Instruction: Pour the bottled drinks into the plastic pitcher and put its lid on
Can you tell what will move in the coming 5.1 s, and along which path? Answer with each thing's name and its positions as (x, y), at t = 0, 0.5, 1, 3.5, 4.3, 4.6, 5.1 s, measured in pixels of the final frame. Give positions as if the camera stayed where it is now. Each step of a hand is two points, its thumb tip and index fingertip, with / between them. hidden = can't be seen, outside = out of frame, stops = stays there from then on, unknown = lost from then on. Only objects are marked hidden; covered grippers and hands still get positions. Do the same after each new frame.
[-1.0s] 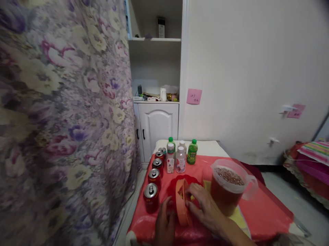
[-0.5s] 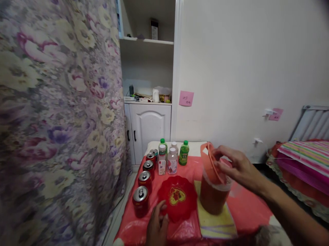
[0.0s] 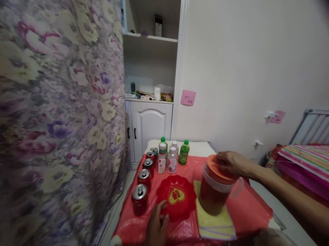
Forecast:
left hand: (167, 215)/(165, 202) (168, 215)/(168, 204) (168, 216)/(169, 205) (145, 210)/(139, 202) (144, 202)/(130, 193) (145, 202)/(132, 193) (147, 203)/(131, 196)
right hand: (222, 166)/(219, 167) (221, 167)/(218, 167) (219, 170)/(216, 171) (242, 191)/(235, 190) (241, 192)/(234, 191) stops

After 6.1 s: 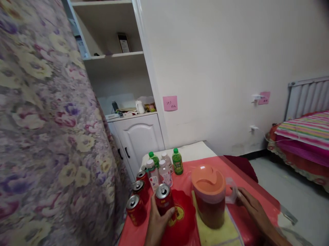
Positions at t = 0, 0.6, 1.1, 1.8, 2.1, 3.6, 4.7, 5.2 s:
red drink can: (164, 200) (166, 205) (169, 206) (171, 207) stops
left hand: (172, 205)/(160, 190) (171, 211)/(160, 196) (174, 213)/(163, 196) (176, 214)/(165, 198) (178, 214)/(167, 198) stops
right hand: (238, 194)/(232, 192) (239, 197)/(232, 191) (239, 201)/(235, 195) (235, 204)/(230, 195) (232, 202)/(228, 194) (228, 202)/(226, 195) stops

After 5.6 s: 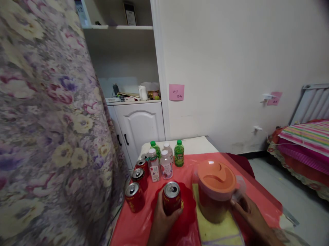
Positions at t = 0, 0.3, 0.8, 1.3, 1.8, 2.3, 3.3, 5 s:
orange pitcher lid: (216, 177) (216, 177) (216, 177) (216, 177) (216, 177) (216, 177) (216, 177) (206, 178)
clear plastic pitcher: (215, 197) (215, 197) (215, 197) (215, 197) (215, 197) (215, 197) (215, 197) (208, 197)
right hand: (231, 199)/(227, 192) (231, 199)/(227, 192) (231, 199)/(227, 193) (231, 199)/(228, 192) (231, 199)/(228, 189) (231, 199)/(228, 192) (231, 199)/(227, 192) (223, 175)/(228, 185)

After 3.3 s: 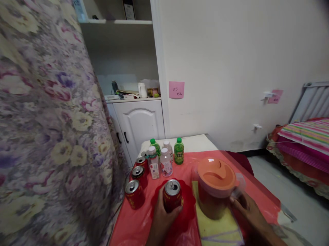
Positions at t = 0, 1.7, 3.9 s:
orange pitcher lid: (216, 174) (206, 175) (205, 185)
clear plastic pitcher: (215, 194) (206, 194) (207, 205)
left hand: (180, 205)/(169, 184) (178, 205)/(167, 184) (181, 212)/(173, 186)
right hand: (230, 196)/(226, 189) (222, 172)/(227, 182) (223, 180)/(233, 189)

